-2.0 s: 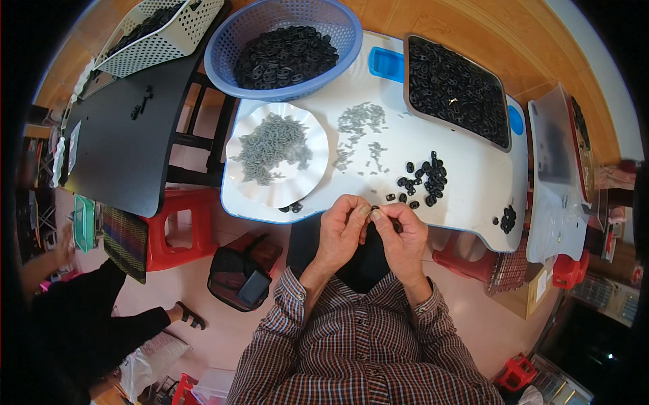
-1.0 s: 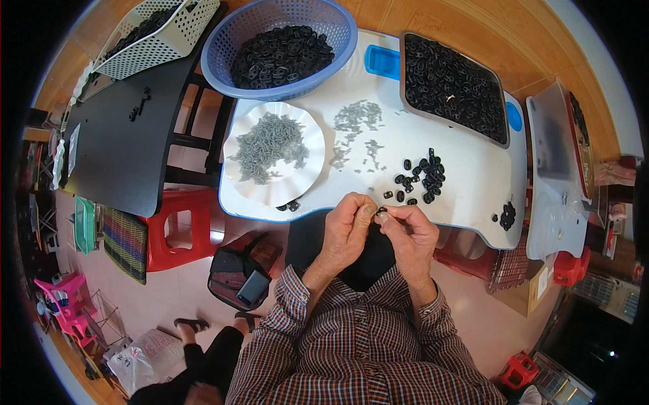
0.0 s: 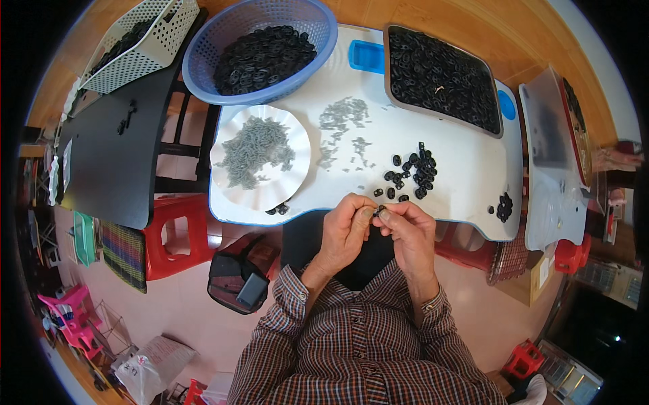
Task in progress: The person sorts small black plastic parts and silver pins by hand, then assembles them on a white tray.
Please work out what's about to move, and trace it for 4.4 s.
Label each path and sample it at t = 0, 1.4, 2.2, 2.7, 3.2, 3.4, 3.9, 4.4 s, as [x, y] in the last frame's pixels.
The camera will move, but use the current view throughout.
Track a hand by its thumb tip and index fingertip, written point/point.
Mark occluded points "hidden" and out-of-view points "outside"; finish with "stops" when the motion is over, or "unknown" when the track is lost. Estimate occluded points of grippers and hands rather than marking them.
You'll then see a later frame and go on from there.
black oval plastic part: [381, 209] [404, 216] [408, 213] [414, 208] [409, 208] [406, 210] [393, 213] [386, 216]
black oval plastic ring: [389, 175] [389, 175] [393, 183] [395, 188] [392, 207] [386, 209] [373, 208] [372, 210]
left hand: [370, 208]/[372, 208] [377, 200]/[373, 195] [387, 184]/[387, 173] [394, 197]/[395, 185] [391, 219]/[395, 198] [386, 220]/[390, 203] [369, 208]/[374, 197] [372, 222]/[375, 199]
right hand: [388, 214]/[384, 208] [404, 222]/[405, 218] [410, 218]/[409, 215] [416, 212]/[414, 208] [412, 214]/[410, 209] [410, 216]/[405, 211] [397, 217]/[395, 213] [391, 221]/[388, 217]

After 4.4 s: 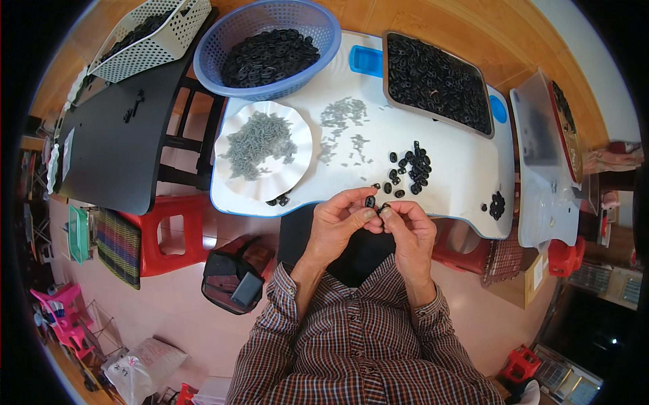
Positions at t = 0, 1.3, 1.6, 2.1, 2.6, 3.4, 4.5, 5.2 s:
black oval plastic part: [384, 207] [376, 211] [374, 212] [374, 220] [373, 224] [370, 219] [364, 211] hidden
black oval plastic ring: [370, 201] [370, 211] [369, 213] [368, 221] [367, 225] [364, 220] [360, 212] hidden
left hand: [371, 213]/[373, 191] [371, 221]/[374, 203] [368, 221]/[373, 204] [367, 228]/[373, 212] [367, 232]/[374, 217] [365, 231]/[371, 212] [361, 221]/[365, 205] [290, 140]/[297, 123]
right hand: [389, 212]/[386, 208] [382, 216]/[379, 213] [381, 217]/[378, 214] [379, 223]/[378, 220] [377, 227]/[378, 225] [377, 221]/[374, 222] [368, 215]/[368, 215] [367, 218]/[366, 217]

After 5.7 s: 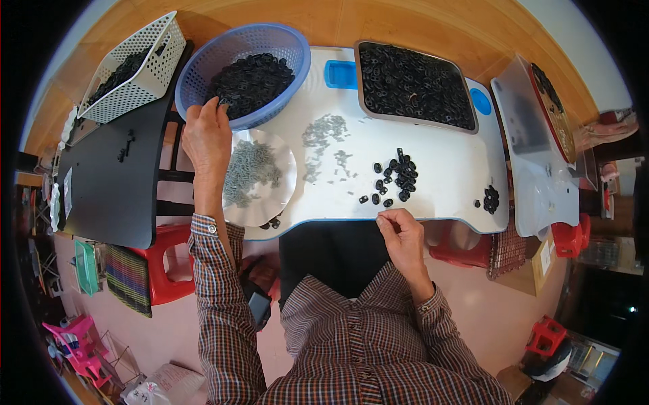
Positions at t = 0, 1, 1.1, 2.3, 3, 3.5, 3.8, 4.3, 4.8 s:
black oval plastic ring: [379, 184] [376, 190] [374, 192] [342, 218] [331, 200] stops
left hand: [222, 105]/[216, 98] [347, 223]/[346, 214] [347, 223]/[346, 214] [338, 220]/[345, 208] [333, 202]/[326, 188] [322, 198]/[319, 187] [318, 196]/[315, 189] [323, 188]/[318, 173] [317, 188]/[315, 184]
right hand: [382, 218]/[384, 216] [379, 190]/[382, 185] [378, 192]/[380, 187] [367, 201]/[368, 197] [365, 200]/[363, 198] [364, 207]/[360, 199] stops

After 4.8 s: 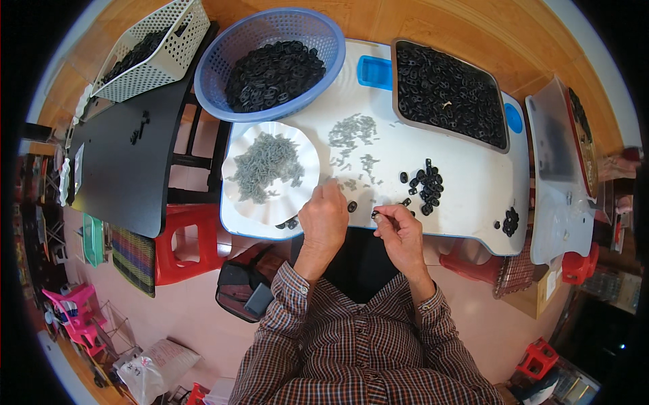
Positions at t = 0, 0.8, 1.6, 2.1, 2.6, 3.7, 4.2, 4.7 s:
black oval plastic part: [374, 215] [390, 205] [386, 213] [382, 219] [377, 222] [377, 223] [376, 225] [385, 223]
left hand: [338, 190]/[336, 186] [369, 207]/[368, 204] [382, 228]/[386, 222] [363, 218]/[374, 218] [361, 219]/[372, 221] [364, 222]/[372, 219] [368, 222]/[369, 225] [328, 212]/[333, 211]
right hand: [380, 217]/[377, 210] [392, 210]/[388, 204] [393, 219]/[388, 212] [385, 227]/[385, 214] [381, 230]/[380, 219] [382, 230]/[382, 224] [378, 231]/[382, 226] [387, 228]/[389, 223]

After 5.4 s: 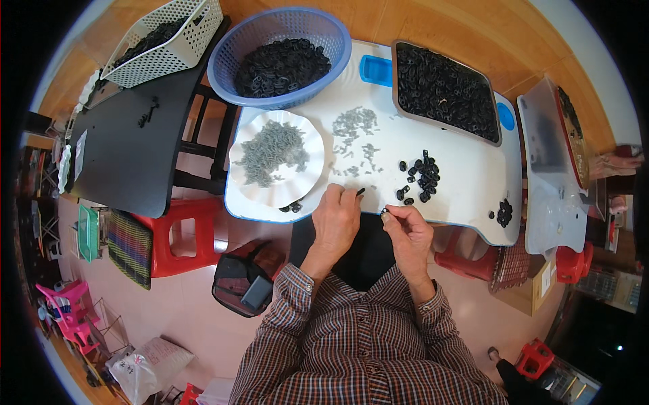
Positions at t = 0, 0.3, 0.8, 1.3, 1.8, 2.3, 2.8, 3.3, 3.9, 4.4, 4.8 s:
black oval plastic ring: [360, 191] [374, 209] [373, 216] [365, 216] [367, 220] [362, 216] [357, 217] [359, 219] [363, 221] [363, 223] [359, 219]
black oval plastic part: [385, 211] [389, 198] [383, 207] [378, 212] [376, 213] [372, 213] [367, 219] stops
left hand: [358, 199]/[354, 193] [370, 216]/[367, 208] [373, 223]/[376, 212] [363, 225]/[366, 206] [365, 227]/[368, 213] [362, 224]/[362, 204] [358, 226]/[361, 204] [360, 228]/[364, 208] [363, 230]/[369, 212] [363, 232]/[368, 216] [360, 228]/[362, 211]
right hand: [387, 217]/[388, 208] [392, 204]/[393, 199] [386, 213]/[388, 206] [383, 218]/[384, 209] [381, 217]/[383, 209] [375, 219]/[377, 212] [375, 224]/[374, 216] stops

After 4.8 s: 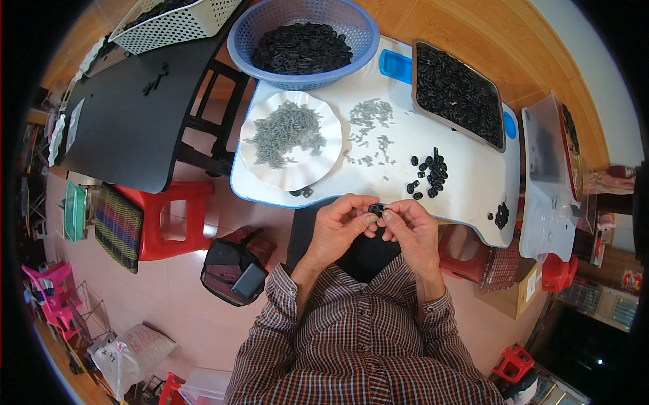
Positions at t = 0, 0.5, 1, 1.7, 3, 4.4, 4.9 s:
black oval plastic ring: [374, 209] [369, 204] [370, 205] [374, 209] [373, 217] [327, 134] hidden
left hand: [373, 217]/[376, 201] [367, 214]/[371, 197] [368, 213]/[372, 197] [373, 219]/[376, 203] [371, 225]/[377, 209] [329, 145]/[325, 130] [299, 62]/[292, 51]
right hand: [388, 213]/[385, 211] [390, 213]/[386, 207] [386, 215]/[388, 206] [385, 216]/[386, 205] [384, 218]/[382, 217] [375, 214]/[370, 215] [374, 218]/[375, 215]

